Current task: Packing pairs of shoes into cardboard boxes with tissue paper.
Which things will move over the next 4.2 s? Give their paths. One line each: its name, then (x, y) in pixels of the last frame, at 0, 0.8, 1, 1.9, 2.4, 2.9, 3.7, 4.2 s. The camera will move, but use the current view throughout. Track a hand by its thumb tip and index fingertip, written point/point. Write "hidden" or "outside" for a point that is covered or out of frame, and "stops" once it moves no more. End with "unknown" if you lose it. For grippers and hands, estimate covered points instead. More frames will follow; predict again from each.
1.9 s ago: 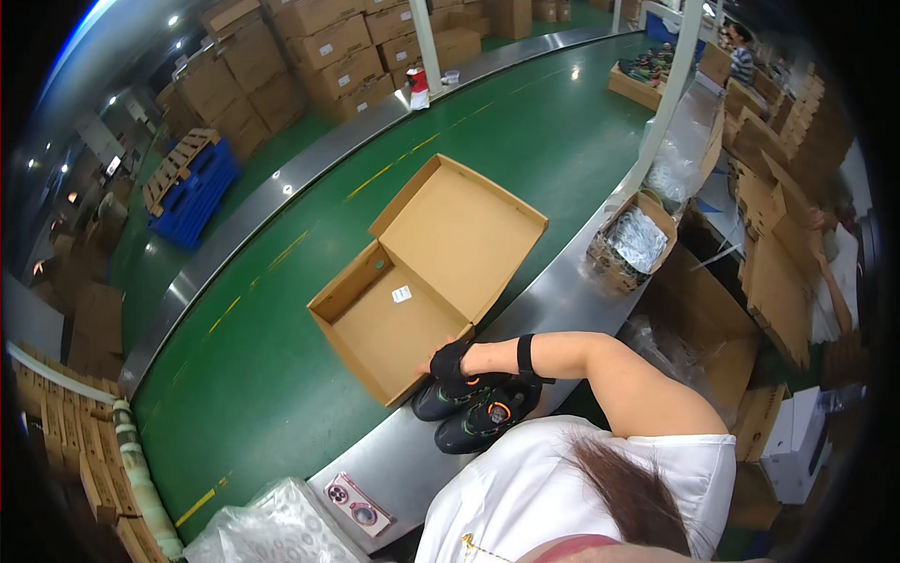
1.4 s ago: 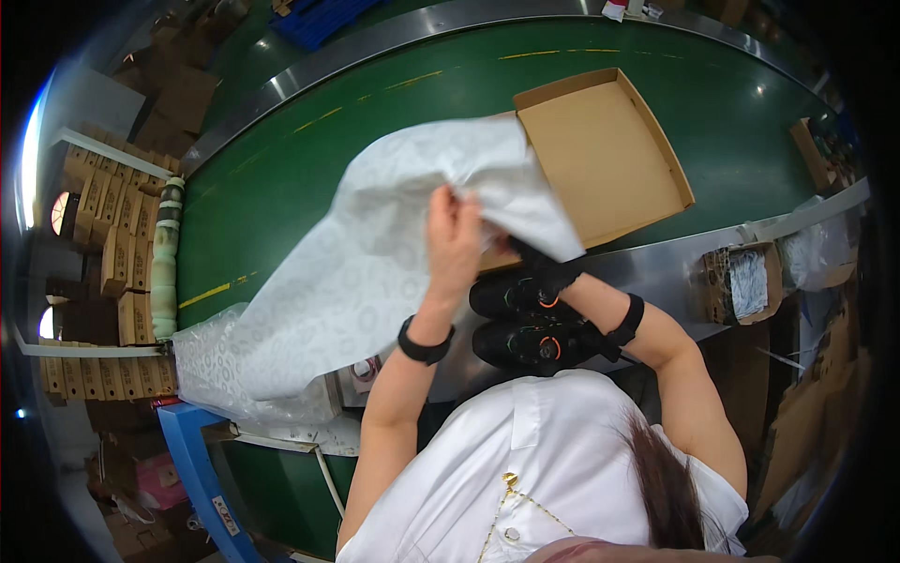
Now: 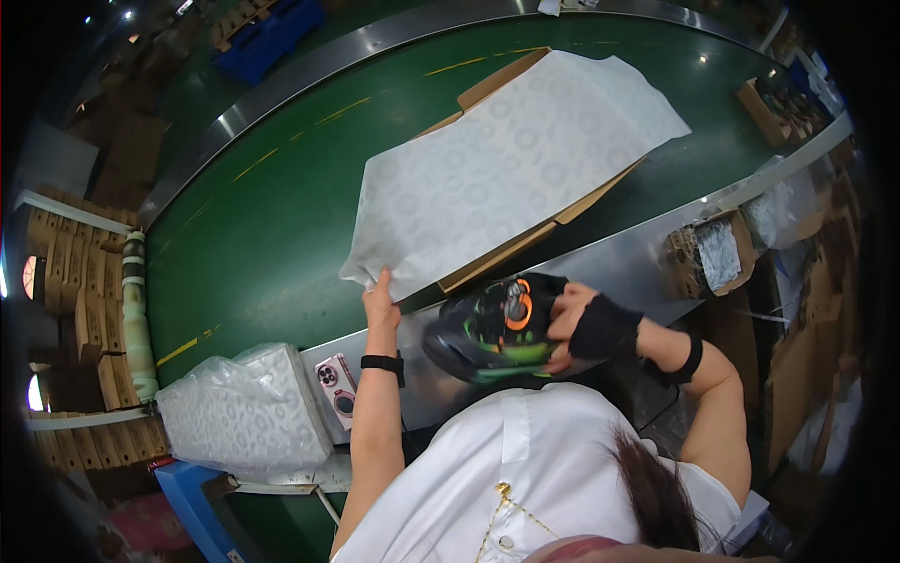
brown cardboard shoe box: (506, 190) (478, 187) (470, 180) (465, 195) (465, 195) (457, 180) (394, 215) (275, 291)
white patterned tissue paper sheet: (506, 162) (468, 141) (475, 150) (443, 127) (443, 127) (443, 127) hidden hidden
black and green shoe with orange dial: (495, 327) (444, 270) hidden hidden hidden hidden hidden hidden
black and green shoe with orange dial: (506, 339) (506, 339) (506, 339) (477, 288) (395, 250) (438, 220) hidden hidden
left hand: (385, 270)/(382, 266) (434, 210)/(415, 201) (454, 222)/(434, 206) (462, 306)/(445, 285) (365, 242)/(377, 240) (432, 209)/(434, 218) (358, 257)/(376, 250) (243, 375)/(261, 342)
right hand: (559, 341)/(563, 334) (516, 222)/(514, 194) (560, 218)/(558, 197) (504, 262)/(508, 267) (484, 210)/(477, 202) (521, 233)/(517, 234) (473, 233)/(441, 225) (496, 252)/(489, 224)

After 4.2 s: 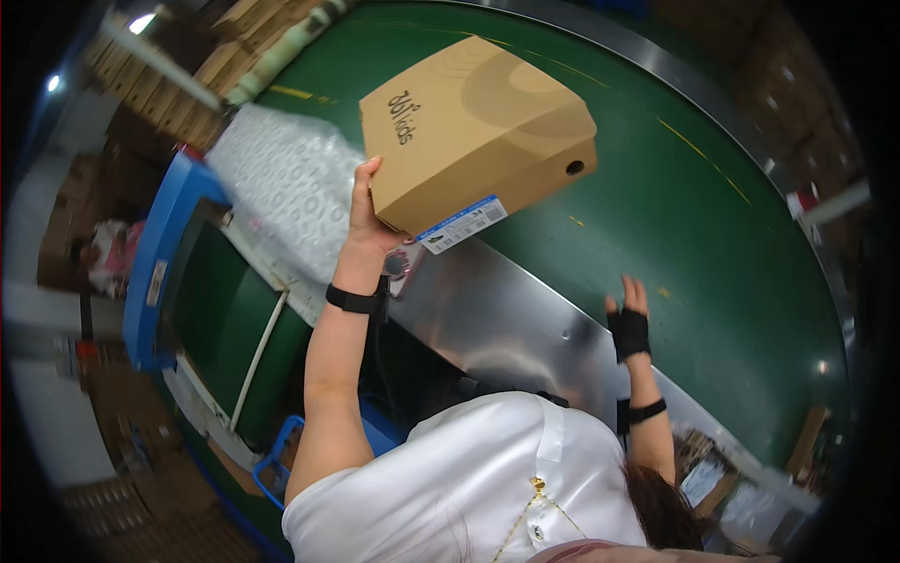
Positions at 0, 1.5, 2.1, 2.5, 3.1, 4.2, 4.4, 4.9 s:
left hand: (374, 158)/(413, 155) (493, 308)/(486, 269) (496, 304)/(490, 265) (495, 291)/(490, 258) (472, 281)/(470, 264) (490, 303)/(475, 278) (499, 312)/(485, 287) (492, 308)/(478, 283)
right hand: (612, 301)/(629, 279) (611, 399)/(632, 408) (614, 393)/(635, 402) (608, 392)/(626, 398) (440, 464)/(444, 462) (496, 546)/(497, 544) outside unknown

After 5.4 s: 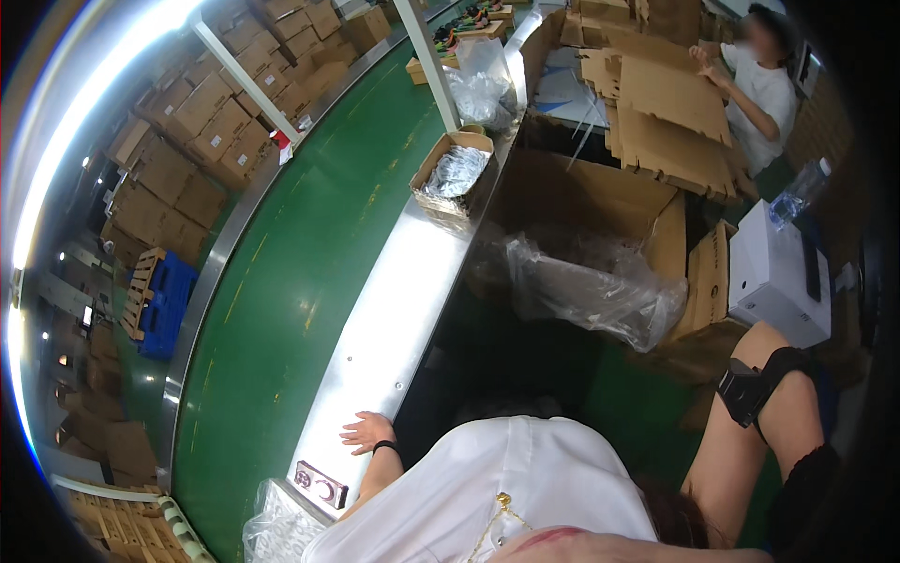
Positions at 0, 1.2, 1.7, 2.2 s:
left hand: (357, 417)/(344, 430) (384, 388)/(380, 387) stops

